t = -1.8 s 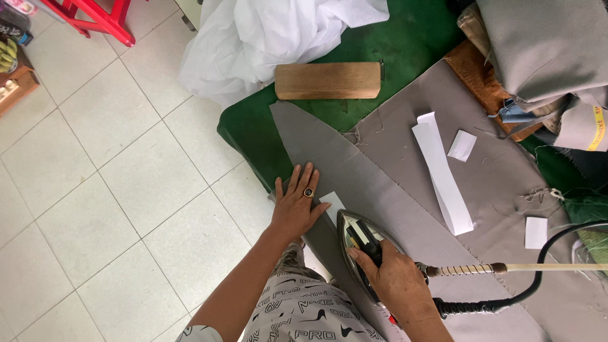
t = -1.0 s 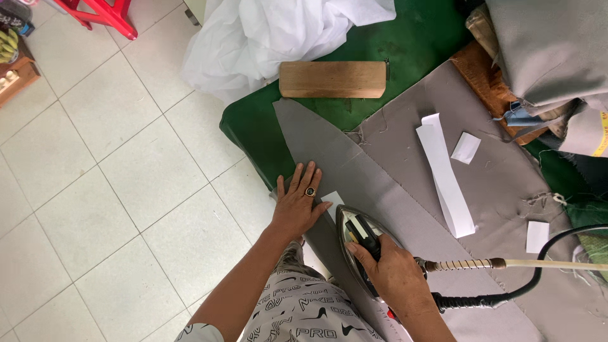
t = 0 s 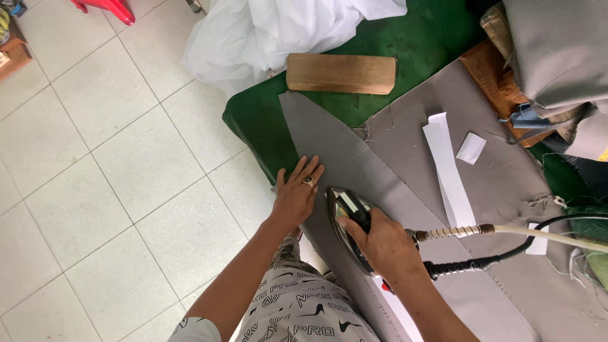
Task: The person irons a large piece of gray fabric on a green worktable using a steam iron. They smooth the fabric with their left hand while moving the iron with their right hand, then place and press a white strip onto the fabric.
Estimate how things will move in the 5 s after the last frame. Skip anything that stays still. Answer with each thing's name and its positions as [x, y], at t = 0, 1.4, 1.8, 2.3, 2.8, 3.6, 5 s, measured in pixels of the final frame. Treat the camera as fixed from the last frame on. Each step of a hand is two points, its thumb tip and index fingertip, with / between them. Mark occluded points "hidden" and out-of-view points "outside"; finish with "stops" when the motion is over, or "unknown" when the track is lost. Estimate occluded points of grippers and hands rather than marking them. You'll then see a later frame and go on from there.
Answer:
steam iron with black handle: [360, 231] [346, 209] [346, 208] [346, 206] [345, 204] [344, 200] [341, 195]
left hand: [315, 186]/[322, 166] [315, 170]/[310, 148] [314, 170]/[310, 148] [313, 169]/[311, 148] [307, 173]/[311, 148] [304, 179]/[310, 148] [303, 179]/[307, 146]
right hand: [343, 218]/[367, 229] [322, 188]/[353, 205] [322, 184]/[352, 200] [322, 182]/[351, 199] [322, 180]/[351, 198] [321, 177]/[349, 195] [319, 170]/[347, 188]

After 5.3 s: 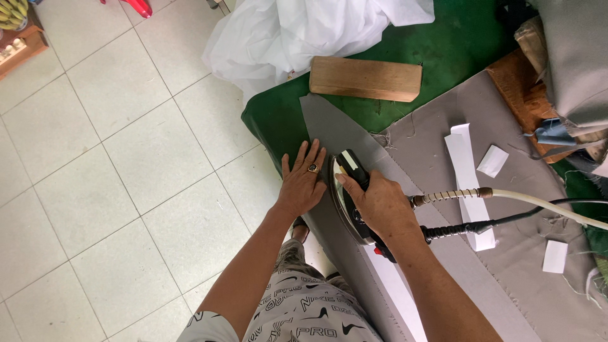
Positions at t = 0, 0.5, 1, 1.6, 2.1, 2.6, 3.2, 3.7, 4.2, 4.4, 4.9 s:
steam iron with black handle: [360, 200] [360, 198] [359, 196] [359, 193] [358, 192] [357, 191] [356, 188] [354, 186] [354, 184] stops
right hand: [340, 173]/[365, 194] [340, 171]/[365, 192] [338, 169]/[363, 191] [338, 165]/[363, 187] [337, 163]/[362, 184] [337, 161]/[361, 182] [337, 159]/[360, 179] [336, 155]/[360, 176] [336, 155]/[359, 175] [334, 154]/[358, 174] [334, 151]/[359, 170]

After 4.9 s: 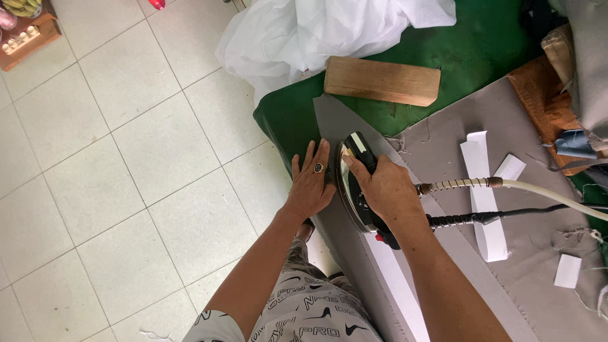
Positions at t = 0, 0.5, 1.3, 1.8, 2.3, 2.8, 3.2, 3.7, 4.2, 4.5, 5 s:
steam iron with black handle: [366, 185] [364, 183] [367, 166] [378, 260] [376, 233] [392, 185] [415, 196] [449, 286] [384, 240] [381, 226] [381, 224]
left hand: [331, 183]/[328, 144] [330, 182]/[327, 144] [332, 181]/[328, 145] [336, 182]/[335, 144] [354, 173]/[362, 146] [349, 163]/[353, 137] [351, 164]/[355, 135] [351, 162]/[356, 134] [346, 172]/[354, 144] [343, 168]/[349, 140] [344, 167]/[349, 141]
right hand: [349, 154]/[372, 174] [348, 152]/[370, 172] [346, 133]/[372, 155] [367, 239]/[383, 254] [349, 209]/[369, 231] [382, 154]/[397, 179] [421, 160]/[430, 189] [464, 255]/[458, 290] [356, 221]/[378, 241] [353, 200]/[374, 224] [351, 201]/[372, 224]

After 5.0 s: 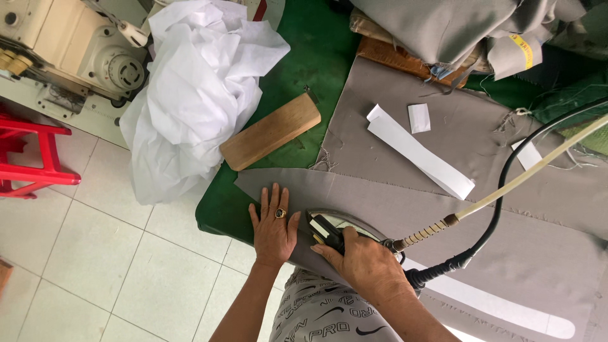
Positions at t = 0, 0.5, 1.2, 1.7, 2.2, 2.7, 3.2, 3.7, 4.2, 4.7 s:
steam iron with black handle: [355, 244] [356, 243] [357, 245] [355, 247] [355, 245] [355, 245] [388, 254] [578, 319] outside [475, 301]
left hand: [297, 214]/[285, 190] [295, 212]/[288, 191] [295, 212]/[287, 190] [295, 212]/[287, 190] [296, 212]/[288, 190] [297, 211]/[288, 190] [301, 212]/[288, 190] [295, 208]/[286, 191] [332, 232]/[310, 207] [323, 240]/[301, 219]
right hand: [316, 248]/[350, 248] [316, 247]/[349, 247] [317, 246]/[349, 247] [316, 245]/[347, 244] [318, 247]/[347, 247] [319, 246]/[347, 245] [356, 245]/[383, 253] [599, 280]/[602, 316] [597, 330]/[605, 331] [444, 320]/[474, 311]

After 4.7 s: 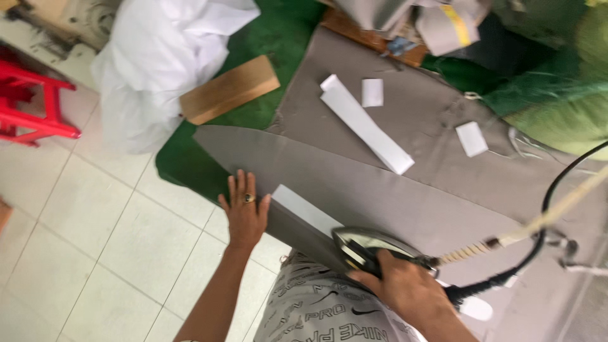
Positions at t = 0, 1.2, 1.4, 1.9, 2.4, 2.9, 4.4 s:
steam iron with black handle: [386, 262] [294, 211] stops
left hand: [268, 197]/[251, 176] [252, 191]/[242, 172] [252, 191]/[242, 172] [232, 191]/[217, 170] [231, 190]/[220, 171] [225, 185]/[223, 169] [230, 186]/[226, 170]
right hand: [352, 274]/[386, 273] [260, 209]/[294, 206] [258, 208]/[292, 204] [256, 207]/[290, 206] stops

